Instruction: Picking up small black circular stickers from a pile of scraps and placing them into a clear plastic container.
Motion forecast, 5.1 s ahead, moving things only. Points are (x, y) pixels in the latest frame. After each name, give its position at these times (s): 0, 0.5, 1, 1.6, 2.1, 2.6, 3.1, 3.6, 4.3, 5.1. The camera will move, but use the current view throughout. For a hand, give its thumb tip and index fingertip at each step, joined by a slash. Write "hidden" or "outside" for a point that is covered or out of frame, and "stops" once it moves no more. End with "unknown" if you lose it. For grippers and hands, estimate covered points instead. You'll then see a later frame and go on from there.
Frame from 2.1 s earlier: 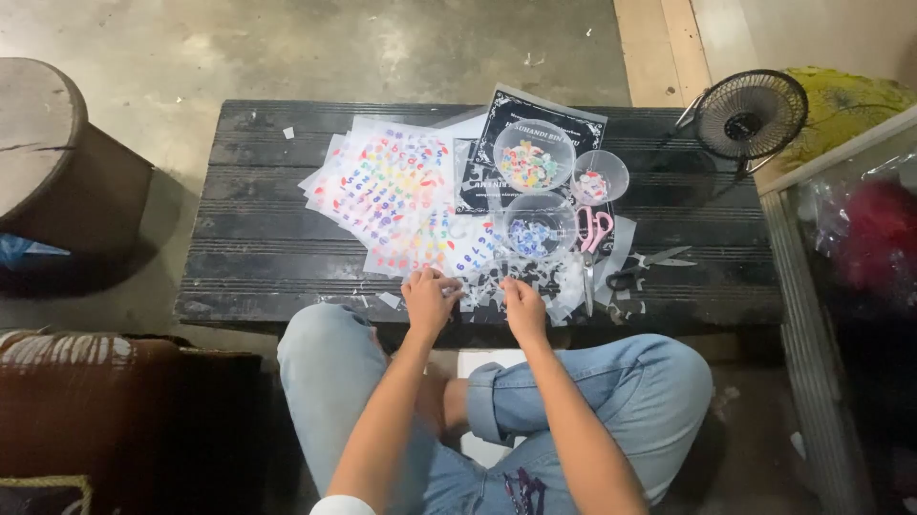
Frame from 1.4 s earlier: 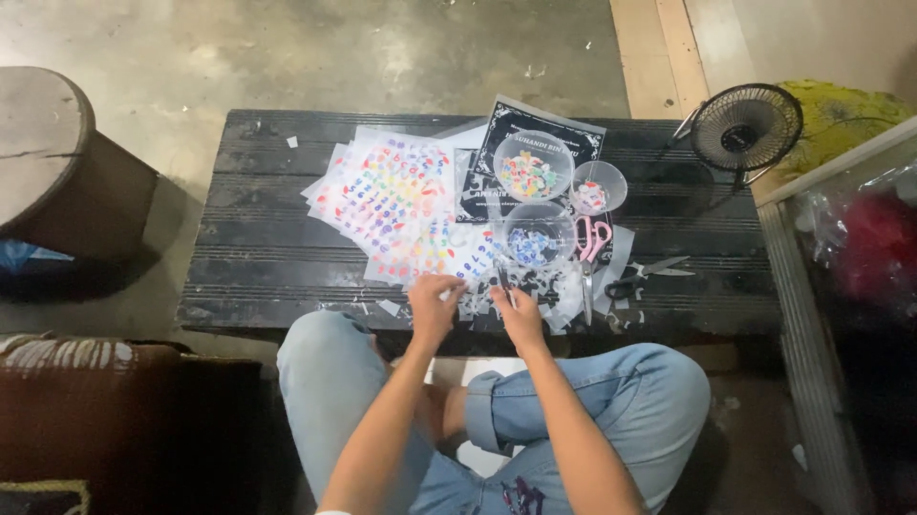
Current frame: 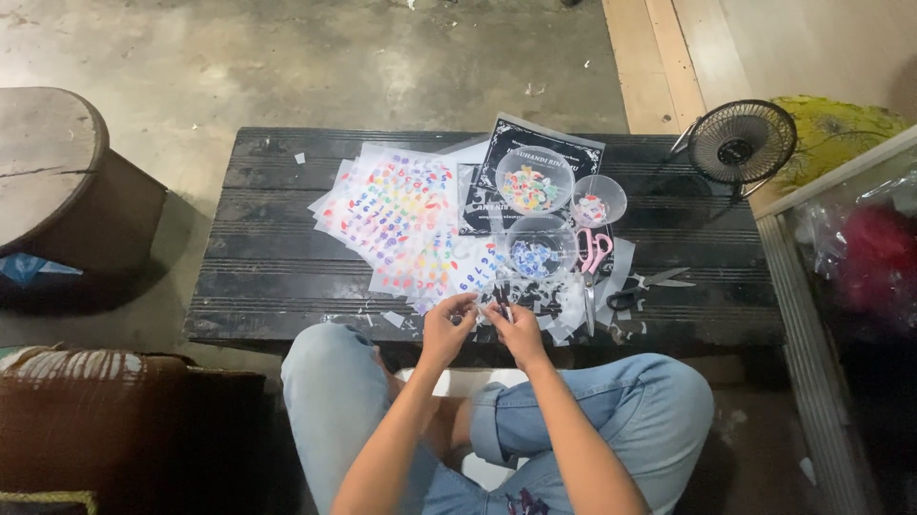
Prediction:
left hand: (476, 310)/(475, 293) (485, 311)/(483, 303) (481, 309)/(483, 306) (476, 312)/(480, 304) (480, 321)/(491, 316) (480, 317)/(489, 306) (486, 309)/(486, 302) (487, 317)/(487, 316) (484, 310)/(483, 313) (477, 300)/(478, 304)

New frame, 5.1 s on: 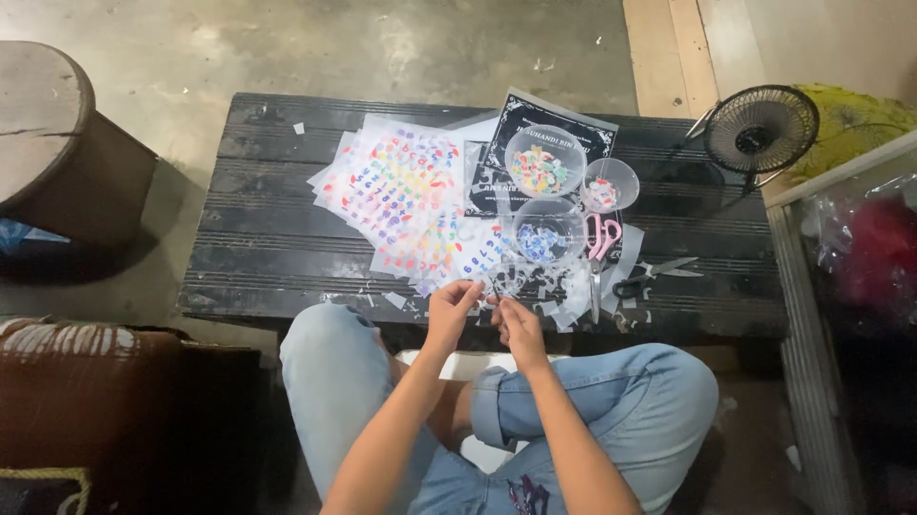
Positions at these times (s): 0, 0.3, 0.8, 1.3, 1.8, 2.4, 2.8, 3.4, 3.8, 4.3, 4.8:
small black thread snips: (499, 296) (500, 295) (497, 296) (498, 297) (498, 297) (498, 297) (497, 297) (499, 296) (514, 288) (519, 295) (524, 292)
small translucent sticker cutout: (484, 288) (486, 289) (490, 291) (491, 292) (492, 292) (491, 293) (491, 292) (492, 294) (495, 294) (501, 300) (506, 303)
left hand: (484, 284)/(485, 288) (482, 284)/(483, 288) (490, 289)/(491, 292) (492, 291)/(493, 293) (493, 290)/(494, 292) (489, 287)/(492, 289) (489, 286)/(492, 290) (492, 289)/(494, 292) (491, 290)/(493, 293) (501, 298)/(501, 302) (502, 306)/(502, 308)
right hand: (504, 302)/(489, 301) (506, 300)/(490, 299) (500, 299)/(493, 323) (503, 299)/(498, 323) (501, 296)/(498, 324) (502, 297)/(499, 324) (503, 297)/(498, 323) (504, 301)/(492, 312) (513, 295)/(498, 300) (504, 303)/(508, 317) (513, 297)/(516, 310)

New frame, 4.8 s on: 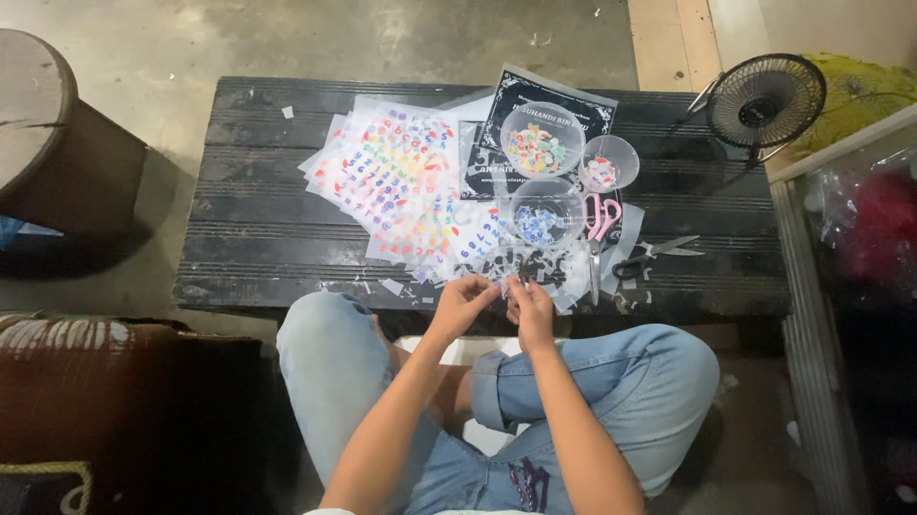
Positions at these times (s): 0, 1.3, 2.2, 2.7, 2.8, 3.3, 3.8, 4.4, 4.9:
small black thread snips: (521, 276) (500, 279) stops
left hand: (499, 290)/(499, 292) (493, 279)/(494, 279) (493, 278)/(496, 278) (488, 272)/(491, 272) (488, 273)/(492, 273) (491, 278)/(492, 278) (493, 280)/(494, 279) (489, 275)/(494, 277) (488, 272)/(494, 275)
right hand: (510, 281)/(513, 294) (500, 286)/(490, 278) (501, 284)/(488, 279) (505, 282)/(491, 302) (503, 283)/(491, 305) (502, 284)/(488, 294) (503, 282)/(493, 303) stops

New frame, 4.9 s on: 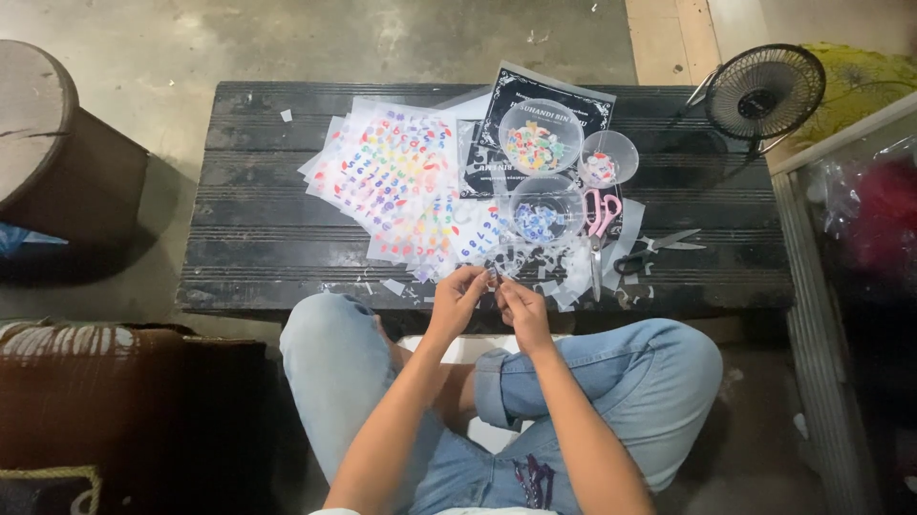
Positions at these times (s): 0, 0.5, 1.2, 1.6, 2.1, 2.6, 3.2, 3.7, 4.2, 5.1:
small black thread snips: (499, 276) (503, 277) (502, 279) (501, 279) (499, 281) (508, 271) (515, 276) (517, 277) (516, 277) (526, 299)
left hand: (488, 270)/(494, 273) (486, 272)/(491, 275) (489, 276)/(492, 283) (485, 278)/(488, 286) (486, 280)/(491, 286) (487, 279)/(491, 285) (498, 285)/(499, 288) (498, 285)/(499, 286) (498, 289)/(499, 289) (496, 267)/(498, 276)
right hand: (501, 281)/(498, 306) (506, 282)/(493, 289) (505, 278)/(500, 307) (501, 278)/(499, 308) (501, 283)/(501, 309) (516, 274)/(497, 283) (503, 287)/(501, 289) (503, 289)/(503, 295) (503, 287)/(504, 292) (534, 303)/(509, 291)

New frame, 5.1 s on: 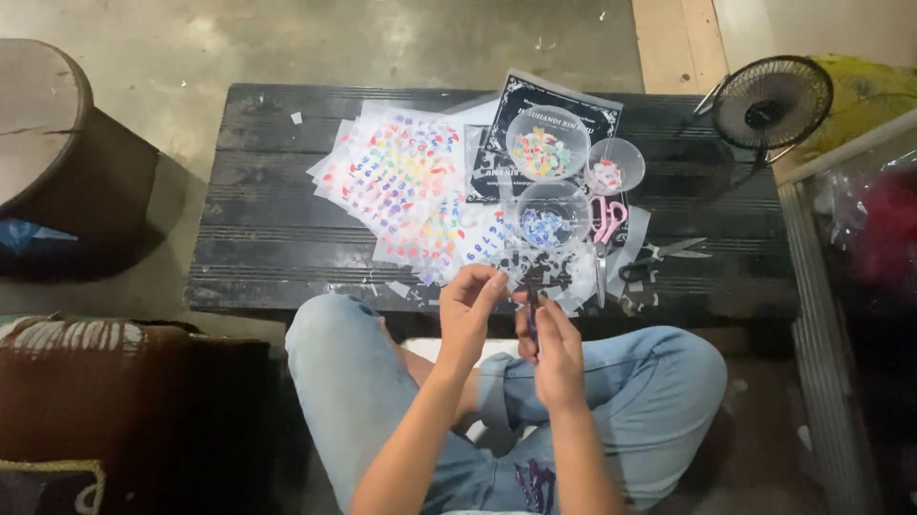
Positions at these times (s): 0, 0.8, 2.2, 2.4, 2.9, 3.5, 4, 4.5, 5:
small black thread snips: (533, 305) (531, 313) (539, 309) (538, 309) (539, 312) (537, 317) (537, 314) (536, 317) (555, 311)
small translucent sticker cutout: (512, 282) (523, 301) (533, 299) (532, 299) (532, 299) (531, 311) stops
left hand: (504, 273)/(505, 281) (519, 299)/(522, 305) (524, 295)/(531, 305) (525, 296)/(531, 307) (526, 298)/(531, 308) (529, 304)/(529, 315) (529, 305)/(532, 313) (529, 306)/(533, 314) (527, 304)/(530, 306)
right hand: (541, 309)/(516, 296) (539, 317)/(515, 339) (546, 319)/(531, 350) (547, 320)/(531, 351) (545, 321)/(529, 353) (542, 322)/(533, 356) (543, 320)/(533, 356) (541, 320)/(534, 356) (561, 312)/(535, 310)

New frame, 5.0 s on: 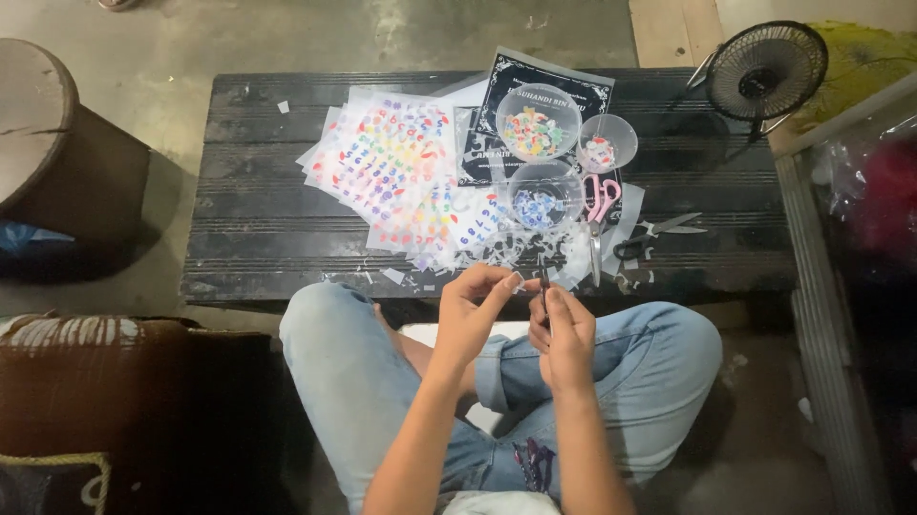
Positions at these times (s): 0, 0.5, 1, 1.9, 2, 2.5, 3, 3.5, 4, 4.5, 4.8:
left hand: (516, 280)/(518, 282) (507, 275)/(518, 282) (510, 283)/(516, 292) (514, 266)/(518, 273) (516, 268)/(520, 275) (526, 271)/(530, 277) (525, 270)/(528, 277) (524, 269)/(529, 273) (527, 281)/(531, 287) stops
right hand: (550, 287)/(524, 286) (529, 281)/(524, 290) (529, 287)/(526, 299) (540, 283)/(514, 315) (541, 281)/(519, 321) (548, 283)/(528, 321) (547, 283)/(528, 321) (551, 281)/(531, 317) (555, 291)/(526, 305) (553, 298)/(528, 292) (552, 286)/(535, 329)

